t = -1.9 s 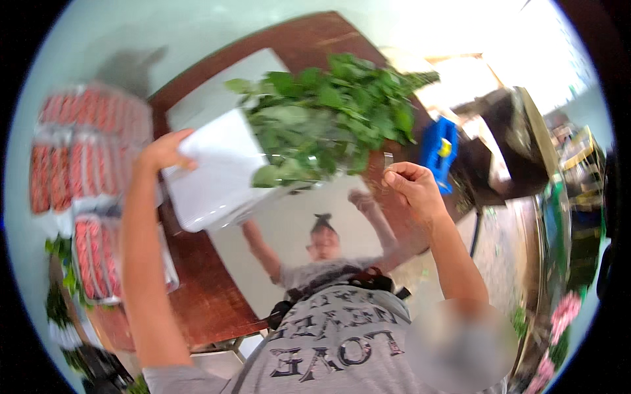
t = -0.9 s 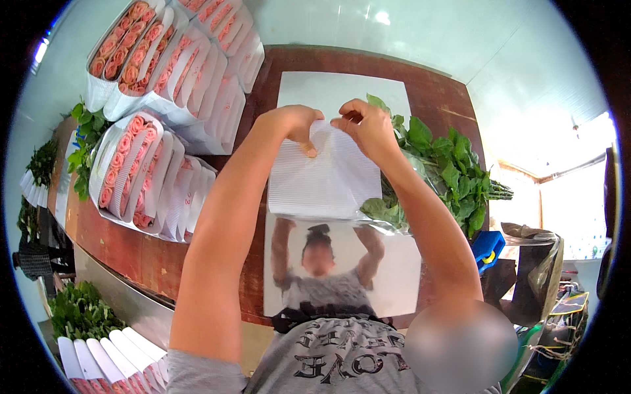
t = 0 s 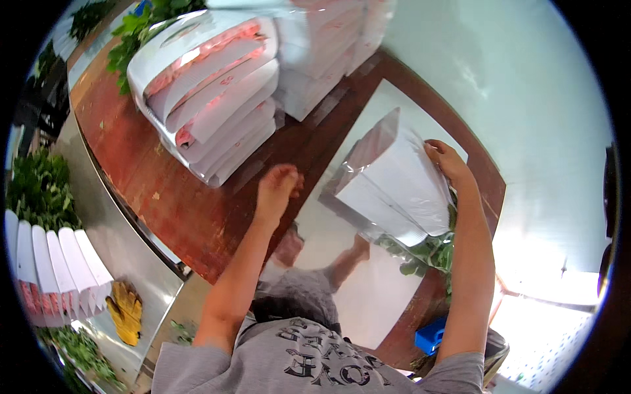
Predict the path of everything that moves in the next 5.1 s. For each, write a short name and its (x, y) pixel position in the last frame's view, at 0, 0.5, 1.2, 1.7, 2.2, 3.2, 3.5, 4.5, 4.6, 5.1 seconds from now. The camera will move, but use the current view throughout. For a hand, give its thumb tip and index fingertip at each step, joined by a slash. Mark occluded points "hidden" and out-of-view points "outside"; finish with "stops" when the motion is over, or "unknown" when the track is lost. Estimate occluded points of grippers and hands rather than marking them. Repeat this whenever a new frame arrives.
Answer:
leafy rose bouquet in white paper sleeve: (422, 217) (421, 219) (418, 225) (422, 223) (422, 223) (428, 220) (423, 225) (408, 213) (416, 217) (414, 215)
clear plastic wrapping sheet: (370, 163) (384, 132) (443, 128) (449, 147) (443, 216) (429, 217) (430, 224) (421, 221) (431, 227) (429, 223)
left hand: (302, 168)/(302, 163) (366, 121)/(356, 119) (401, 95)/(400, 93) (384, 105)/(387, 101) (369, 135)/(373, 135) (356, 177)/(352, 170) (355, 180)/(350, 175) (343, 159)/(340, 160) stops
right hand: (424, 146)/(425, 145) (410, 177)/(424, 163) (415, 180)/(423, 167) (482, 172)/(489, 163) (476, 257)/(480, 249) (389, 181)/(388, 181) (376, 190)/(373, 187) (462, 236)/(469, 222) (458, 219)/(465, 203) (456, 231)/(465, 212)

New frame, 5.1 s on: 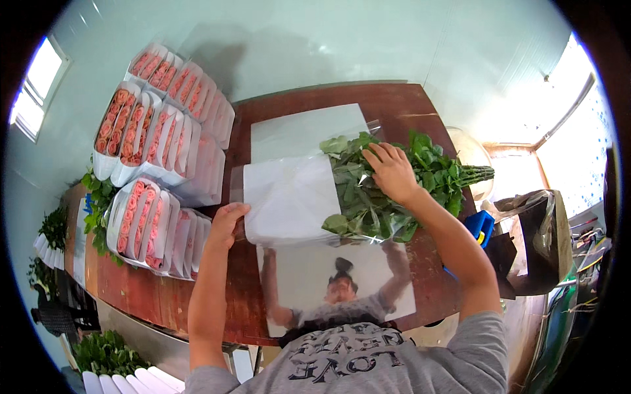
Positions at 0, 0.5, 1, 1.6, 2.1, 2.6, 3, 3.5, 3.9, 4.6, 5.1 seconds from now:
leafy rose bouquet in white paper sleeve: (340, 192) (340, 194) (343, 192) (347, 192) (347, 194) (343, 190) (336, 181) (334, 177) (324, 175) (345, 192) (343, 194)
clear plastic wrapping sheet: (317, 195) (318, 196) (317, 197) (318, 198) (319, 201) (322, 194) (318, 193) (315, 188) (309, 185) (317, 203) (302, 201)
strip of clear tape: hidden hidden hidden hidden hidden hidden hidden (467, 251) (453, 269) (343, 235) (270, 212)
left hand: (246, 207)/(247, 208) (248, 205)/(249, 207) (249, 207)/(251, 208) (252, 205)/(253, 207) (254, 204)/(255, 206) (249, 204)/(253, 202) (238, 197)/(241, 199) (235, 194)/(239, 193) (233, 192)/(238, 192) (254, 200)/(257, 201) (266, 207)/(270, 211)
right hand: (378, 171)/(364, 152) (369, 171)/(361, 163) (345, 169)/(338, 161) (394, 190)/(386, 184) (313, 166)/(303, 155) (365, 206)/(363, 195) (477, 259)/(476, 255) (467, 251)/(465, 253) (451, 276)/(449, 275) (349, 234)/(349, 231) (275, 212)/(291, 223)

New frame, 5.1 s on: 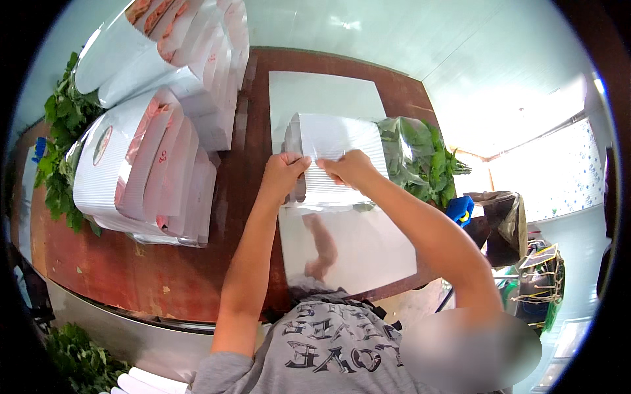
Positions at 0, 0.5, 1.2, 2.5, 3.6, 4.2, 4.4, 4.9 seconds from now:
strip of clear tape: hidden hidden hidden hidden (445, 243) (436, 211) (406, 181) (388, 206)
left hand: (312, 159)/(312, 165) (307, 153)/(307, 158) (349, 156)/(352, 140) (349, 175)/(352, 166) (346, 174)/(351, 164) (349, 179)/(356, 169) (362, 183)/(363, 175) (373, 185)/(372, 175)
right hand: (324, 166)/(341, 181) (324, 210)/(328, 177) (362, 187)/(362, 164) (404, 165)/(401, 164) (445, 246)/(441, 247) (437, 218)/(434, 218) (411, 180)/(405, 187) (391, 202)/(400, 217)

